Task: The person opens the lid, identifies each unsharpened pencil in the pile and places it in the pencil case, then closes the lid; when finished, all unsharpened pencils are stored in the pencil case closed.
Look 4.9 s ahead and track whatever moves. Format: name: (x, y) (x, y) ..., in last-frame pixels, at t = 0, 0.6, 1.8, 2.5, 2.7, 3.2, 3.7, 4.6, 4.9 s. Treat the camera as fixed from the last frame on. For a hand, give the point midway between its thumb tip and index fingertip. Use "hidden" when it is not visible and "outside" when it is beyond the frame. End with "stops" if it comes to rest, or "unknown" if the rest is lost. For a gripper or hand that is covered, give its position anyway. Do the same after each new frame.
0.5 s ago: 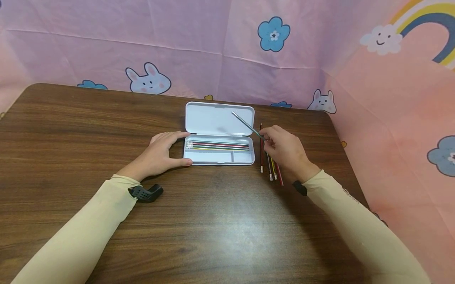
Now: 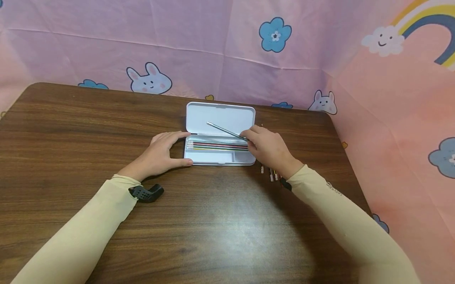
green striped pencil: (232, 133) (218, 138) stops
red striped pencil: (277, 160) (277, 160) (277, 160) (277, 160) (277, 160) (277, 158) (283, 158) (289, 156) (289, 155)
right hand: (239, 139) (224, 140) (223, 140) (270, 144) (271, 151) (267, 156) (275, 157) (285, 162) (285, 161)

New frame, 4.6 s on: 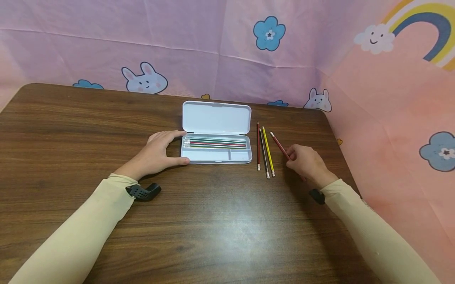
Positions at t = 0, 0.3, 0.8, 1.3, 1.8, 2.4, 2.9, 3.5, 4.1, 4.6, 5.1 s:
white hinged pencil case: (217, 134) (217, 134) (217, 134) (217, 134) (217, 134) (217, 134) (217, 134) (217, 134) (216, 134) (217, 136) (215, 145)
red striped pencil: (284, 153) (285, 152) (279, 142) (241, 136) (215, 142) (212, 145) (212, 145) (215, 147) (215, 147) (215, 147) hidden
right hand: (281, 159) (281, 159) (276, 150) (243, 142) (216, 145) (214, 145) (213, 146) (245, 128) (242, 133) (241, 137) (241, 139)

